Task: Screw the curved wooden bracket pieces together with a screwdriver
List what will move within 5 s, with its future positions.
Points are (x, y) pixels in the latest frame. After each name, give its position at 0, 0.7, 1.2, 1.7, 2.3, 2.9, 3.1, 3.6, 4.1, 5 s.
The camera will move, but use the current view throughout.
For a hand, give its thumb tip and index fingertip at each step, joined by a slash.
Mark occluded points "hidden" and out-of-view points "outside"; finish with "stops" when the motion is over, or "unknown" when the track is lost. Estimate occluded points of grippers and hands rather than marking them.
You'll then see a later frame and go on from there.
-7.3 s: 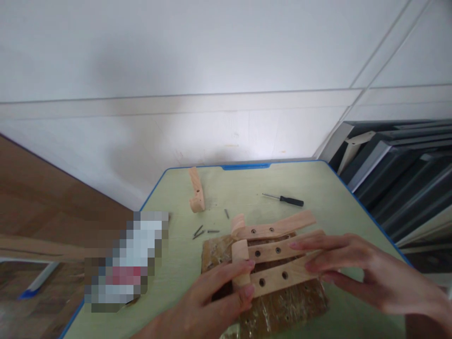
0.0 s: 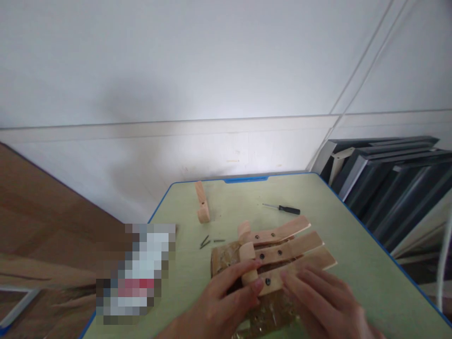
black-handled screwdriver: (281, 208) (282, 209) (311, 184) (292, 252) (281, 252) (280, 253) (278, 253) (280, 262) (279, 263) (277, 265)
curved wooden bracket: (286, 275) (287, 280) (289, 282) (288, 277) (287, 274) (288, 274) (288, 276) (288, 276) (289, 278) (267, 284)
left hand: (247, 299)/(262, 283) (248, 305)/(253, 280) (242, 303)/(255, 283) (242, 299)/(255, 281) stops
right hand: (299, 299)/(283, 291) (288, 213)/(286, 204) (324, 180)/(320, 175) (299, 251)/(297, 242) (283, 256)/(283, 243) (282, 261)/(285, 252) (276, 268)/(269, 254) (290, 267)/(264, 263) (288, 274)/(258, 249) (280, 282)/(255, 257)

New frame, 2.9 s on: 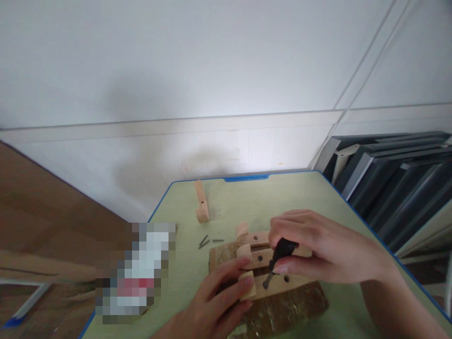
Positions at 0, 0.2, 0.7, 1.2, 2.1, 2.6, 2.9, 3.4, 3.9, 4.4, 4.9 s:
black-handled screwdriver: (275, 261) (274, 261) (274, 274) (274, 274) (271, 275) (277, 284) (276, 281) (279, 282) (276, 282) (276, 276) (282, 278)
curved wooden bracket: (286, 280) (286, 282) (286, 282) (287, 284) (264, 290) (278, 289) (267, 291) (270, 293) (284, 288) (286, 288) (265, 291)
right hand: (276, 272)/(281, 260) (270, 280)/(263, 263) (285, 279)/(256, 275) (283, 287)/(250, 259) (273, 297)/(247, 267) (290, 294)/(263, 291) (286, 311)/(260, 279) (291, 317)/(262, 290) (290, 298)/(255, 276) (284, 302)/(265, 275) (283, 318)/(297, 284)

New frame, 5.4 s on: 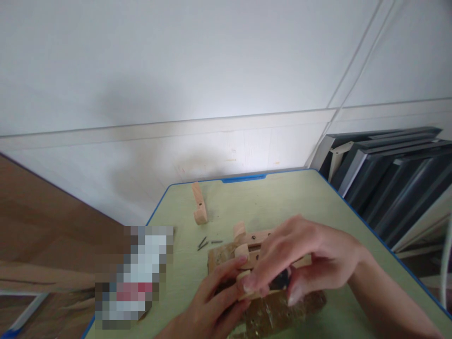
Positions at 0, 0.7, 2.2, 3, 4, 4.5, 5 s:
black-handled screwdriver: (276, 282) (271, 274) (269, 270) (273, 258) (273, 268) (273, 269) (274, 261)
curved wooden bracket: (256, 294) (282, 285) (283, 280) stops
right hand: (290, 312)/(249, 296) (281, 293)/(256, 276) (289, 261)/(251, 264) (271, 272)/(282, 254) (292, 259)/(257, 262) (288, 271)/(261, 269) (281, 284)/(266, 260)

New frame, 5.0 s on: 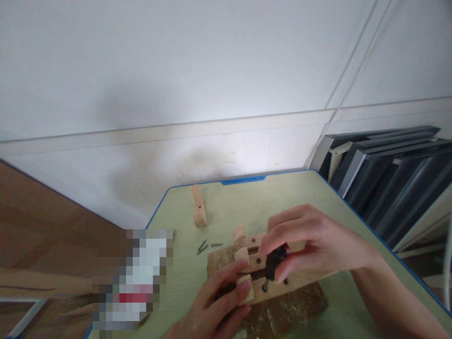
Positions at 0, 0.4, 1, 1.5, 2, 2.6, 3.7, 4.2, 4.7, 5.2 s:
black-handled screwdriver: (272, 266) (273, 264) (270, 273) (276, 277) (277, 267) (275, 269) (274, 262) (272, 258) (270, 259) (270, 279)
right hand: (279, 290)/(264, 265) (275, 297)/(277, 260) (281, 291)/(255, 272) (287, 297)/(273, 273) (278, 296)/(290, 268) (280, 292)/(268, 271) (283, 272)/(269, 256) (269, 261)/(285, 245) (267, 272)/(270, 254) (293, 276)/(257, 276)

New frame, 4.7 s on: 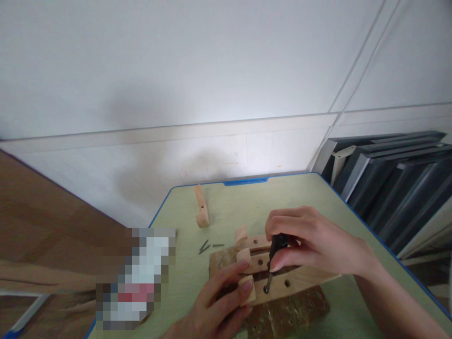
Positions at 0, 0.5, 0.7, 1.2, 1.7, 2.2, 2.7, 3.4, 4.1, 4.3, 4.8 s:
black-handled screwdriver: (274, 259) (274, 278) (275, 275) (276, 263) (276, 264) (277, 267) (278, 266) (280, 264) (281, 260) (277, 261) (275, 271)
right hand: (271, 271)/(273, 254) (297, 276)/(262, 275) (295, 275)/(262, 267) (283, 269)/(271, 256) (275, 261)/(283, 254) (274, 268)/(287, 260) (298, 257)/(266, 259) (291, 273)/(276, 257) (276, 249)/(303, 242) (276, 251)/(289, 246) (294, 266)/(266, 266)

